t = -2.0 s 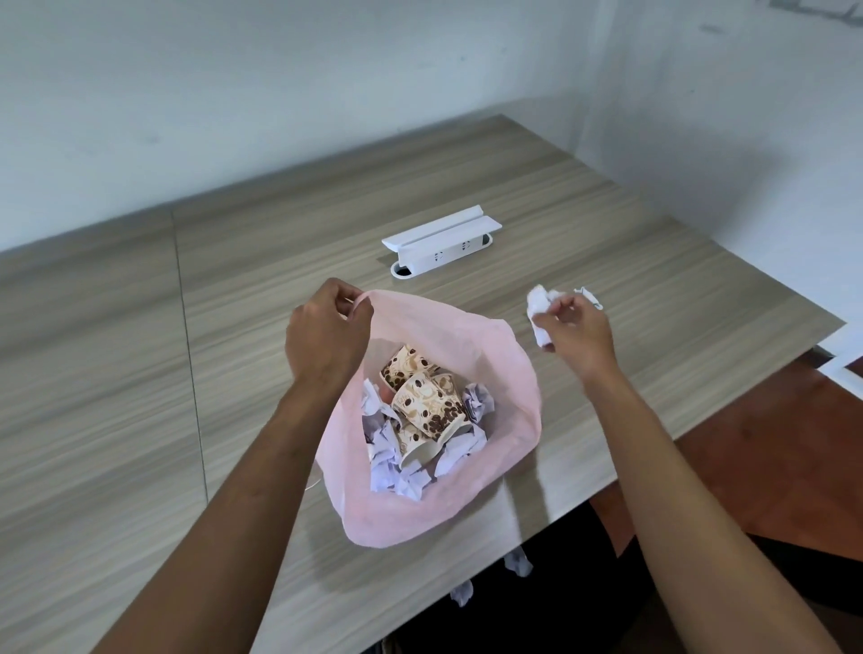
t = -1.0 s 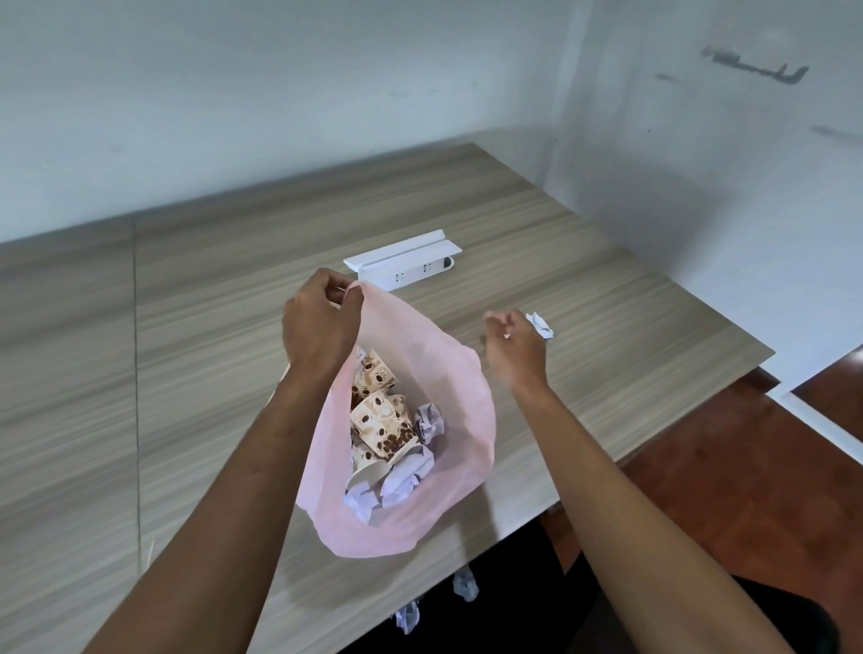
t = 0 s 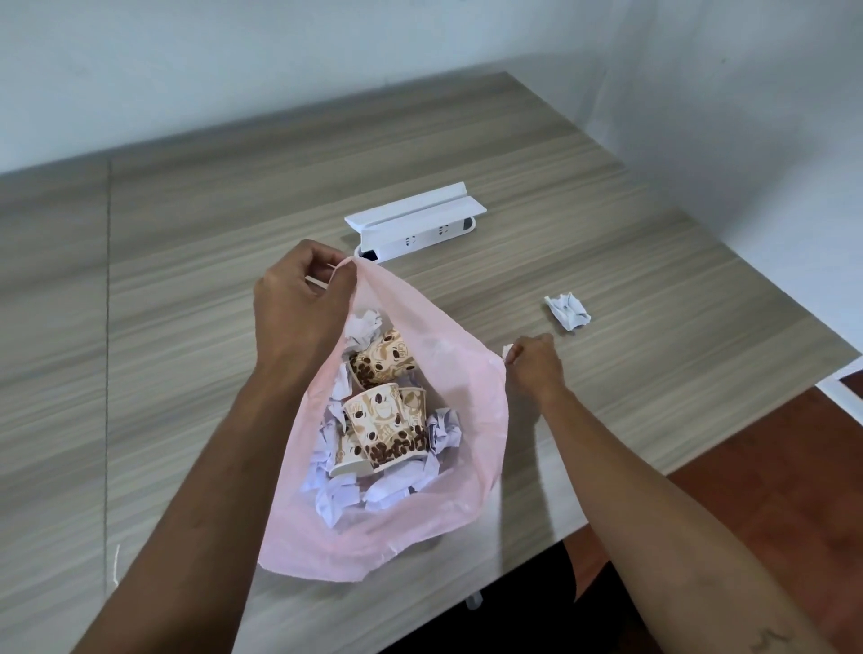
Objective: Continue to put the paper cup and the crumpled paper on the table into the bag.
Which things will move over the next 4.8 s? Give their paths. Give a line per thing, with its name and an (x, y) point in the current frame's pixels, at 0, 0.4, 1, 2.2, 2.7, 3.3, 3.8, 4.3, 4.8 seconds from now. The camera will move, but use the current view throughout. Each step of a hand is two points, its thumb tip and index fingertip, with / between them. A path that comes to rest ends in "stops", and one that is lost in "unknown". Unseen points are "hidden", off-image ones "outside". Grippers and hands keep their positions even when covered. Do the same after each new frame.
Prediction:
pink plastic bag: (388, 432) (371, 435) (360, 440) (408, 399) (399, 402) (370, 410) (367, 381) (390, 397) (380, 386)
crumpled white paper: (508, 352) (492, 317) hidden hidden hidden hidden hidden hidden hidden
crumpled white paper: (568, 312) (568, 312) (568, 312) (563, 308) (531, 297) hidden hidden hidden hidden
left hand: (342, 264)/(349, 264) (289, 279)/(295, 281) (238, 296)/(242, 297) (427, 245)/(431, 248) (386, 247)/(392, 250) (296, 247)/(303, 247) (186, 245)/(188, 250) (208, 311)/(205, 319) (316, 373)/(272, 317)
right hand: (513, 362)/(508, 363) (512, 308)/(529, 318) (316, 442)/(292, 403) (547, 335)/(558, 302) (522, 300)/(546, 279) (317, 411)/(329, 328) (518, 374)/(506, 370) (549, 333)/(532, 320) (557, 396)/(589, 356)

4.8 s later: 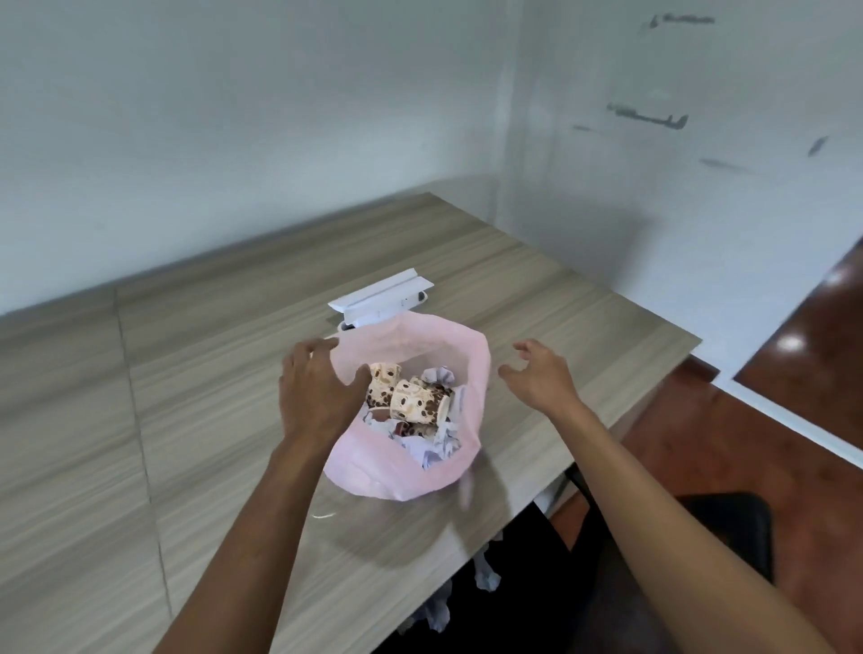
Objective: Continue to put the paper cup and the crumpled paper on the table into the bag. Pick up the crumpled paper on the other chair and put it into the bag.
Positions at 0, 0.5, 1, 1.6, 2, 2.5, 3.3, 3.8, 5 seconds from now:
pink plastic bag: (409, 407) (409, 407) (409, 407) (409, 407) (409, 407) (409, 407) (398, 412) (415, 421) (467, 498)
black office chair: (620, 573) (620, 573) (572, 632) outside outside outside outside stops
crumpled white paper: (436, 611) (436, 611) (436, 611) (436, 611) (436, 611) (436, 611) (436, 611) (436, 611) outside
left hand: (363, 368)/(332, 344) (488, 468)/(480, 427) outside outside outside unknown
right hand: (501, 367)/(516, 346) (612, 493)/(656, 464) outside/(777, 650) outside outside outside (445, 457)/(476, 477) (484, 503)/(488, 515) outside

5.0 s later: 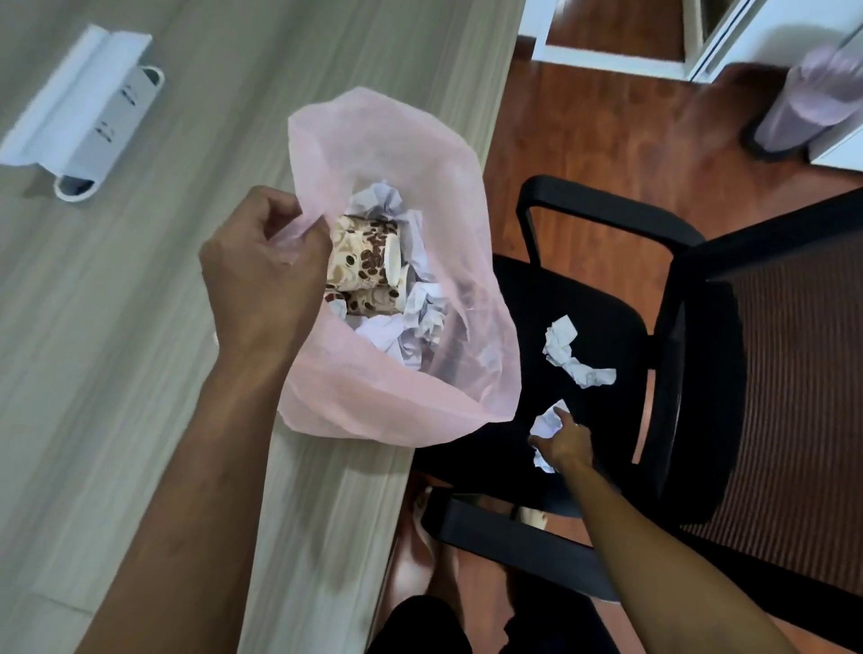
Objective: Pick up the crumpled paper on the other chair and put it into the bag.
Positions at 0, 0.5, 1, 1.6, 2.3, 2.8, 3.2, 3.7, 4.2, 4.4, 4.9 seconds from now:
pink plastic bag: (398, 283) (396, 283) (381, 286) (372, 288) (390, 292) (392, 281) (402, 289) (387, 291) (394, 295) stops
crumpled white paper: (547, 432) (535, 428) (535, 357) hidden hidden hidden hidden hidden hidden hidden hidden
crumpled white paper: (592, 375) (592, 375) (592, 375) (592, 375) (604, 377) (575, 397) (543, 404) (504, 204) hidden hidden hidden
left hand: (319, 218)/(308, 223) (333, 227)/(322, 228) (261, 204)/(254, 204) (236, 183)/(234, 172) (362, 212)/(362, 206) (369, 226)/(374, 225) (352, 214)/(354, 208) (245, 172)/(242, 166) (281, 195)/(280, 190) (336, 200)/(335, 201) (398, 238)/(395, 237)
right hand: (526, 440)/(550, 412) (538, 447)/(540, 432) (528, 357)/(537, 364) (331, 321)/(313, 237) (547, 358)/(564, 350) (564, 404)/(578, 390) (533, 379)/(540, 389) (472, 178)/(483, 182) (489, 233)/(478, 228) (577, 261)/(571, 257) (547, 341)/(565, 322)

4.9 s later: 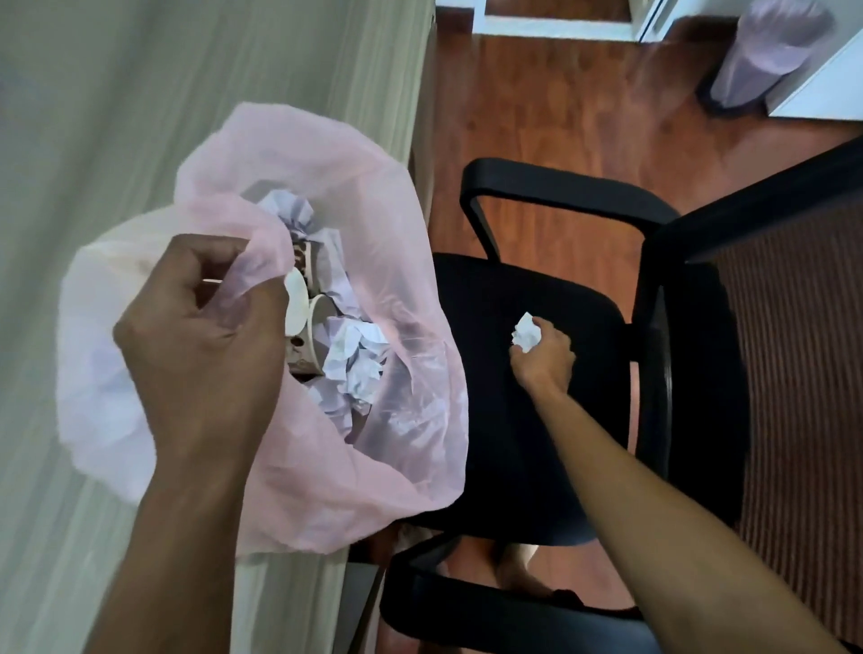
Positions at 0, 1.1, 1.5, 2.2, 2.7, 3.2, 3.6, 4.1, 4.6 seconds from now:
pink plastic bag: (290, 337) (243, 370) (220, 364) (247, 372) stops
black office chair: (647, 398) (647, 398) (647, 398) (647, 398) (647, 398) (677, 415) (696, 416) (648, 402) (544, 401)
crumpled white paper: (526, 333) (477, 217) (147, 231) hidden hidden hidden hidden hidden hidden
left hand: (259, 267)/(259, 264) outside outside outside unknown
right hand: (515, 347)/(534, 321) (463, 242)/(485, 228) (151, 208)/(163, 203) (315, 183)/(290, 185) outside outside outside outside (834, 233)/outside

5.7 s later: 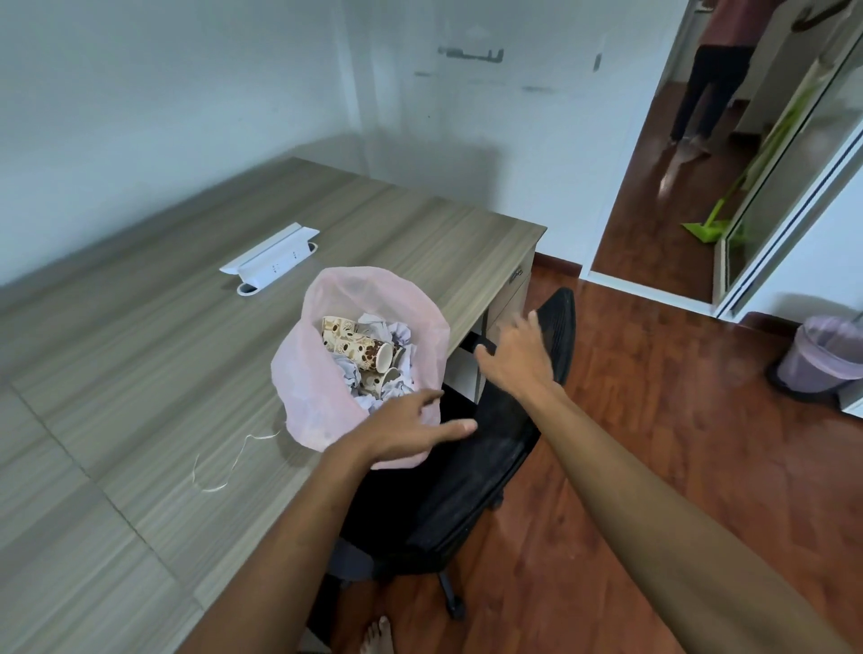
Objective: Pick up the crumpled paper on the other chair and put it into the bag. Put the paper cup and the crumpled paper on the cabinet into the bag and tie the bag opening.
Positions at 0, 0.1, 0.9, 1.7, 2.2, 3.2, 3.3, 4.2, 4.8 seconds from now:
pink plastic bag: (361, 364) (361, 364) (373, 324) (791, 145) outside outside outside outside outside
left hand: (474, 424)/(443, 388) (441, 385)/(416, 348) (316, 254)/(315, 263) (677, 46)/(670, 50) outside outside outside outside outside
right hand: (479, 344)/(504, 327) (455, 348)/(471, 343) (443, 306)/(447, 310) outside outside outside outside outside outside

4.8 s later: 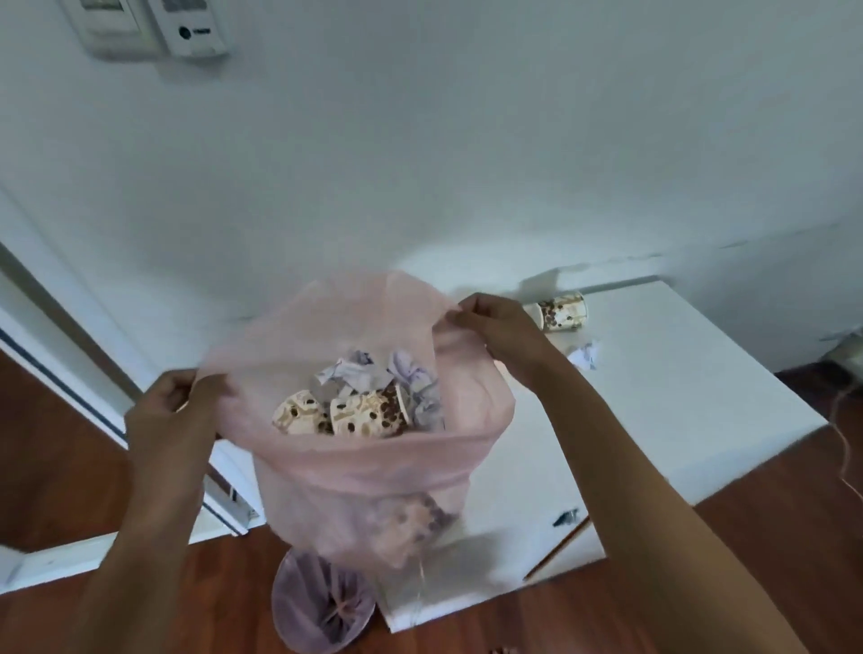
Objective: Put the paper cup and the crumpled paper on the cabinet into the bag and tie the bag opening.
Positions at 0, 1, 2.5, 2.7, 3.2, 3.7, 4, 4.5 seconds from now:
pink plastic bag: (361, 418) (438, 385) (443, 379) (469, 372) (480, 371) (483, 340) (486, 354) (488, 367)
coffee-bean patterned paper cup: hidden (473, 254) (420, 382) (455, 374) (498, 380) stops
crumpled white paper: hidden hidden hidden (475, 284) (465, 311) (491, 318) (502, 330) (500, 334)
coffee-bean patterned paper cup: (500, 338) (500, 338) (500, 338) (500, 338) (500, 338) (500, 338) (500, 330) (514, 275)
left hand: (220, 380)/(225, 378) (310, 349)/(325, 344) (326, 320)/(339, 313) (367, 296)/(380, 289) (385, 284)/(389, 282) (400, 298)/(410, 298) (401, 300)/(412, 299) (382, 290)/(395, 283)
right hand: (449, 317)/(456, 324) (453, 262)/(462, 237) (468, 338)/(461, 334) (474, 293)/(475, 276) (460, 324)/(457, 292) (517, 291)/(510, 279) (513, 334)/(485, 307) (517, 291)/(530, 275)

